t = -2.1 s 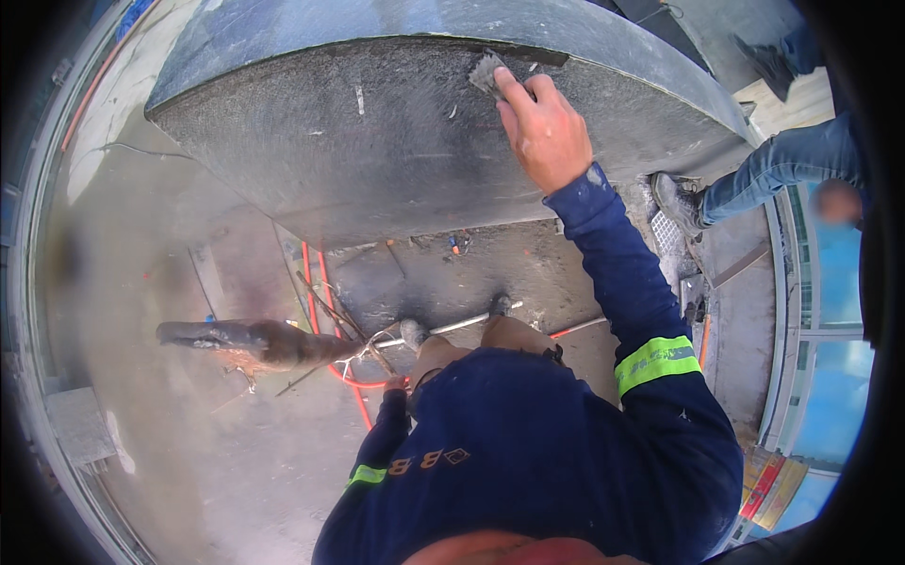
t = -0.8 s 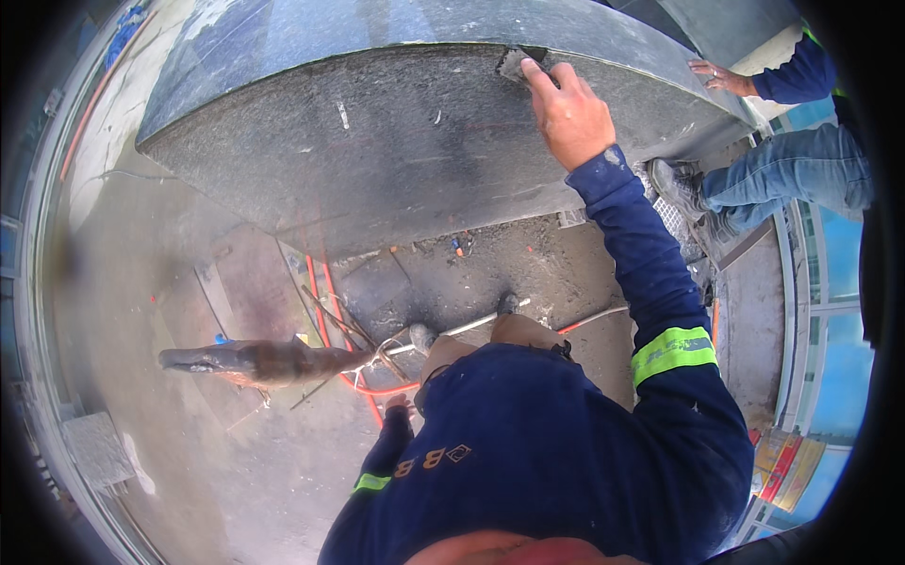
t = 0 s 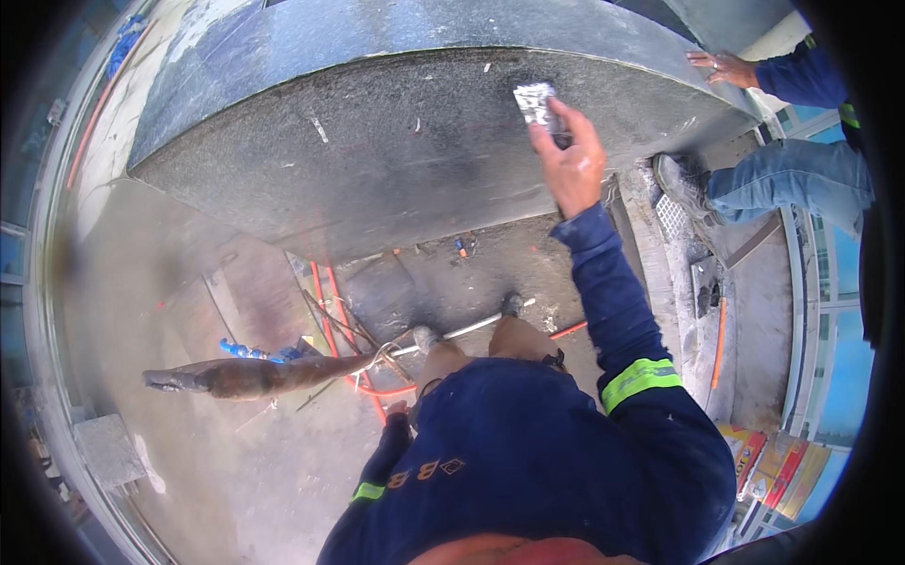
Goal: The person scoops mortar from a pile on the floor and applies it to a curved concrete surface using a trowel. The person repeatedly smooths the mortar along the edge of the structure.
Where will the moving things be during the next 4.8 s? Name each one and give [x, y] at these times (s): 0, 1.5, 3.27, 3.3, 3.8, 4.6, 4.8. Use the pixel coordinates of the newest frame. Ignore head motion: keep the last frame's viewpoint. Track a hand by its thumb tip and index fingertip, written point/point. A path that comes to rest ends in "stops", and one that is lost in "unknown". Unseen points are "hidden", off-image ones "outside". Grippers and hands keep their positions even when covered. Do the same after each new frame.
small trowel with black handle: [547, 123] [579, 95] [531, 126] [528, 124] [547, 90] [582, 141] [592, 128]
left hand: [409, 402]/[407, 402] [401, 401]/[402, 398] [400, 422]/[394, 420] [401, 423]/[394, 420] [406, 426]/[399, 423] [404, 418]/[396, 417] [402, 415]/[394, 413]
right hand: [532, 123]/[549, 99] [577, 106]/[575, 82] [522, 138]/[531, 103] [522, 135]/[529, 100] [547, 103]/[527, 71] [615, 121]/[574, 105] [599, 116]/[594, 92]

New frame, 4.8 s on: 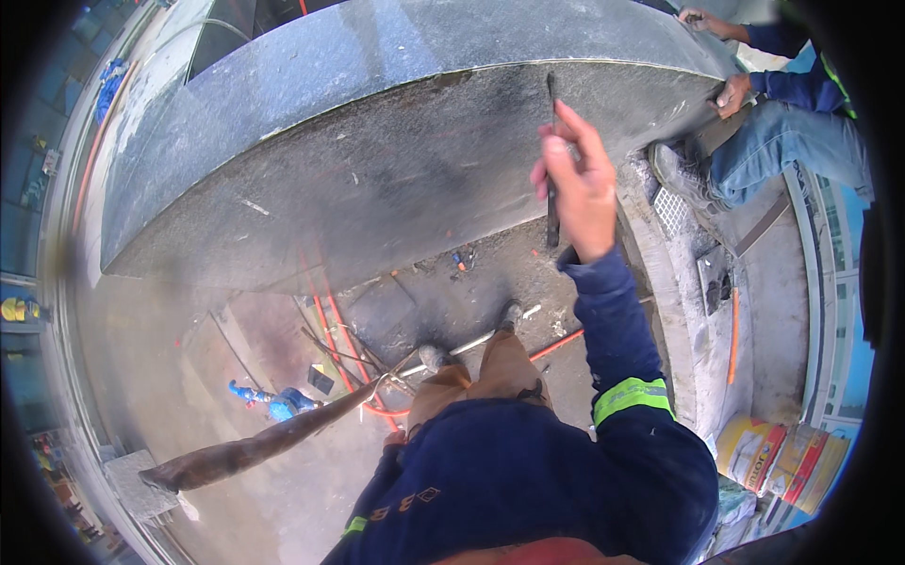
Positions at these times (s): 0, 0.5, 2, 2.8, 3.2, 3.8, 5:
small trowel with black handle: [552, 153] [523, 140] [503, 133] [473, 127] [495, 149] [447, 127] [491, 114]
left hand: [411, 436]/[404, 435] [418, 424]/[414, 423] [396, 462]/[389, 459] [402, 471]/[399, 474] [402, 465]/[398, 467] [416, 456]/[411, 456] [412, 454]/[408, 453]
right hand: [557, 138]/[550, 106] [520, 149]/[521, 107] [481, 137]/[504, 106] [447, 113]/[485, 89] [468, 147]/[497, 112] [451, 144]/[410, 114] [492, 130]/[457, 95]

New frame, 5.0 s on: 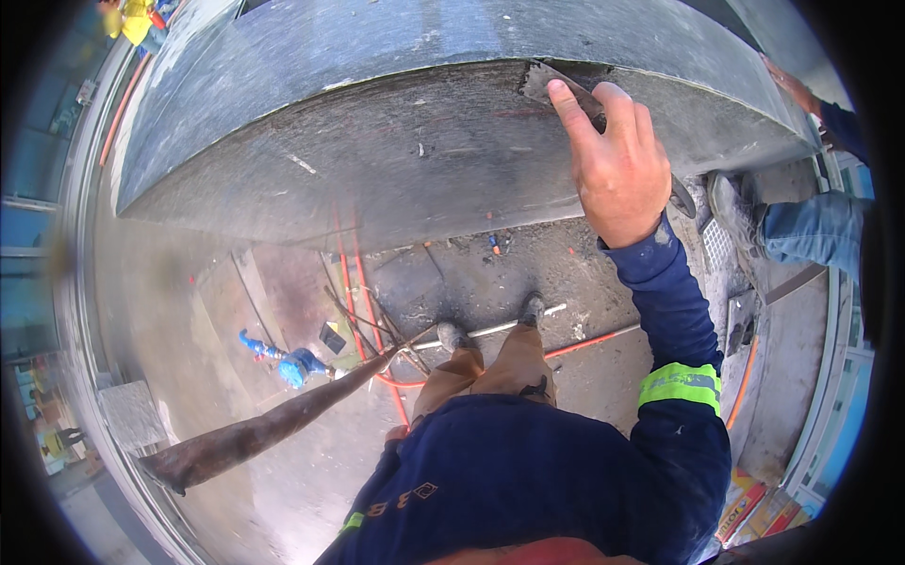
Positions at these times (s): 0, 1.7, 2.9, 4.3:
small trowel with black handle: [591, 116] [659, 420] [722, 334] [642, 158]
left hand: [412, 430]/[408, 429] [410, 341]/[406, 333] [459, 302]/[454, 304] [424, 423]/[416, 417]
right hand: [588, 132]/[559, 86] [659, 399]/[655, 405] [716, 344]/[713, 341] [618, 147]/[659, 128]

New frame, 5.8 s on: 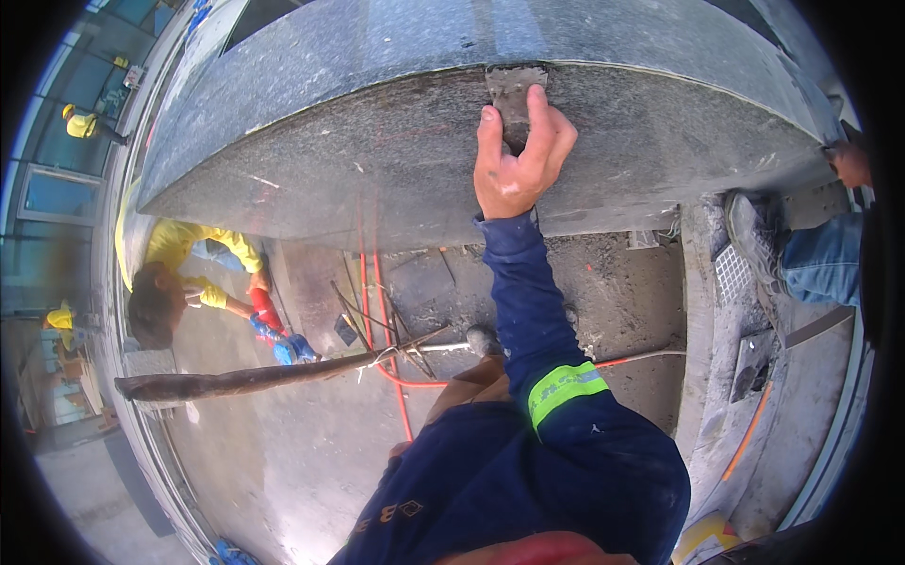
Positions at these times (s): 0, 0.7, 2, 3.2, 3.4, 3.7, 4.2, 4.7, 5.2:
small trowel with black handle: [516, 133] [551, 125] [537, 112] [650, 111] [653, 106] [643, 170] [609, 104] [567, 106] [644, 107]
left hand: [418, 445]/[415, 445] [418, 443]/[412, 443] [447, 401]/[444, 398] [443, 393]/[444, 395] [444, 395]/[444, 393] [449, 405]/[445, 402] [454, 390]/[450, 385] [445, 394]/[442, 389] [441, 388]/[438, 385]
right hand: [488, 112]/[532, 87] [523, 108]/[568, 86] [531, 121]/[496, 85] [653, 128]/[630, 83] [650, 127]/[647, 88] [632, 170]/[647, 128] [618, 133]/[604, 76] [578, 137]/[540, 78] [650, 129]/[628, 73]

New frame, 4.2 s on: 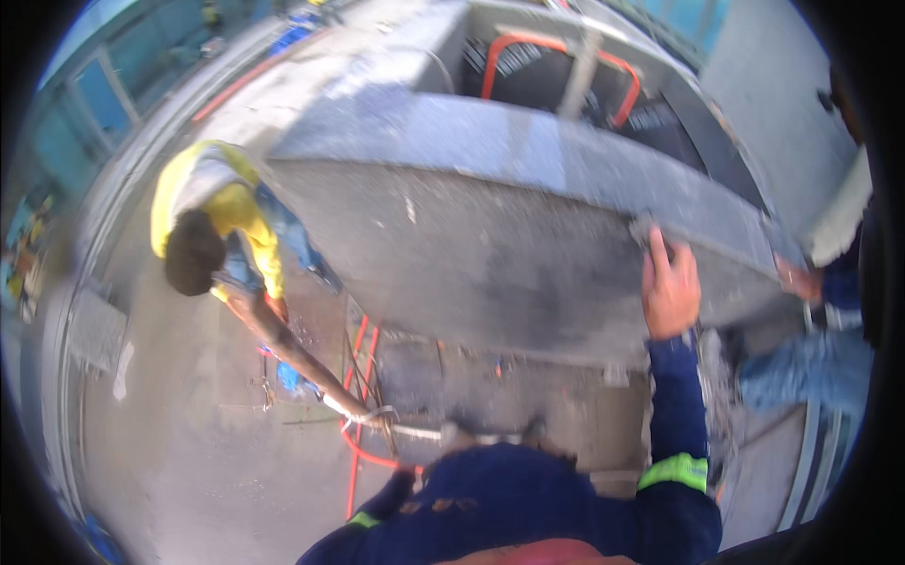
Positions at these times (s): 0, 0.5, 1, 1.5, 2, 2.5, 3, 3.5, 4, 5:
small trowel with black handle: [656, 246] [635, 242] [669, 251] [662, 268] [629, 261] [628, 255] [639, 295] [650, 287] [647, 285] [564, 286]
left hand: [422, 469]/[417, 464] [413, 470]/[410, 466] [411, 464]/[407, 461] [400, 473]/[395, 471] [385, 490]/[381, 491] [385, 491]/[378, 491] [400, 475]/[394, 470] [407, 469]/[404, 465] [403, 461]/[405, 457] [397, 461]/[397, 460]
right hand: [656, 262]/[659, 230] [634, 261]/[627, 223] [669, 265]/[666, 231] [653, 273]/[669, 249] [619, 242]/[648, 242] [617, 240]/[646, 236] [651, 270]/[661, 258] [668, 249]/[662, 242] [665, 249]/[661, 242] [576, 234]/[575, 223]

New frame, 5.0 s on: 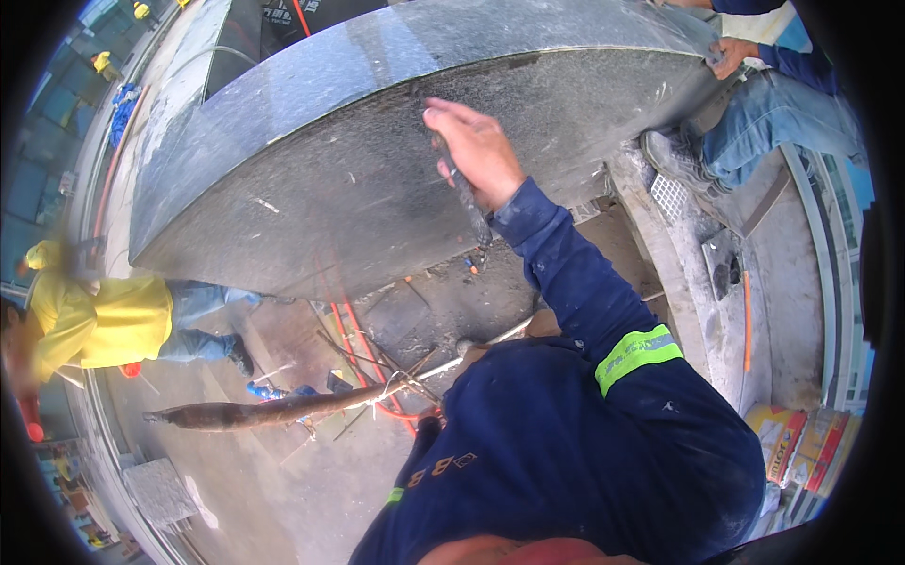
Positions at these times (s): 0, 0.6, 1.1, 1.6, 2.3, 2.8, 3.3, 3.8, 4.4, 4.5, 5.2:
small trowel with black handle: [457, 175] [549, 170] [574, 134] [693, 265] [698, 326] [707, 336] [725, 307] [723, 312] [731, 324] [726, 318] [717, 310]
left hand: [440, 409]/[440, 407] [443, 402]/[439, 401] [439, 421]/[432, 420] [414, 369]/[409, 371] [685, 242]/[669, 248] [694, 259]/[678, 263] [709, 242]/[702, 248] [706, 242]/[699, 247] [684, 255]/[673, 260] [679, 259]/[670, 266] [436, 362]/[425, 358]
right hand: [433, 118]/[431, 105] [566, 128]/[522, 126] [598, 114]/[568, 100] [709, 259]/[697, 246] [709, 332]/[705, 322] [714, 341]/[712, 336] [724, 301]/[729, 294] [717, 308]/[724, 296] [727, 318]/[730, 311] [723, 314]/[726, 307] [713, 304]/[714, 316]

